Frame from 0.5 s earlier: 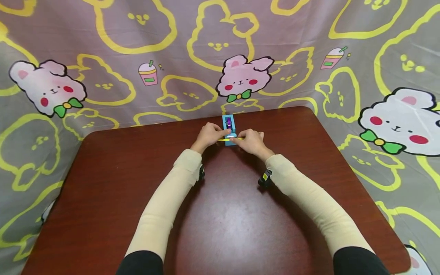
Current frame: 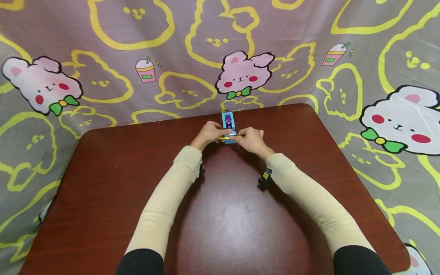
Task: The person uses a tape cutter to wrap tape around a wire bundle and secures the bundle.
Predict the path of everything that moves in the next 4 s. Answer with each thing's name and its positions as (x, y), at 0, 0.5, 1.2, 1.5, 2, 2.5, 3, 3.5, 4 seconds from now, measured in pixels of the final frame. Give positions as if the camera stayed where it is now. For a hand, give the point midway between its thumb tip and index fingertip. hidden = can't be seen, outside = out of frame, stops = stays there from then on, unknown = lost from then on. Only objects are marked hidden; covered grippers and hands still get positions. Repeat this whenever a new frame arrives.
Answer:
yellow wire bundle: (230, 137) (230, 138) (231, 137) (231, 138) (231, 139) (229, 141) (225, 144) (222, 148) (221, 148)
left hand: (229, 132) (229, 132) (229, 131) (228, 130) (228, 130) (224, 135) (215, 147) (209, 152) (209, 151)
right hand: (233, 139) (233, 139) (232, 139) (232, 140) (233, 141) (233, 142) (231, 144) (229, 148) (224, 149)

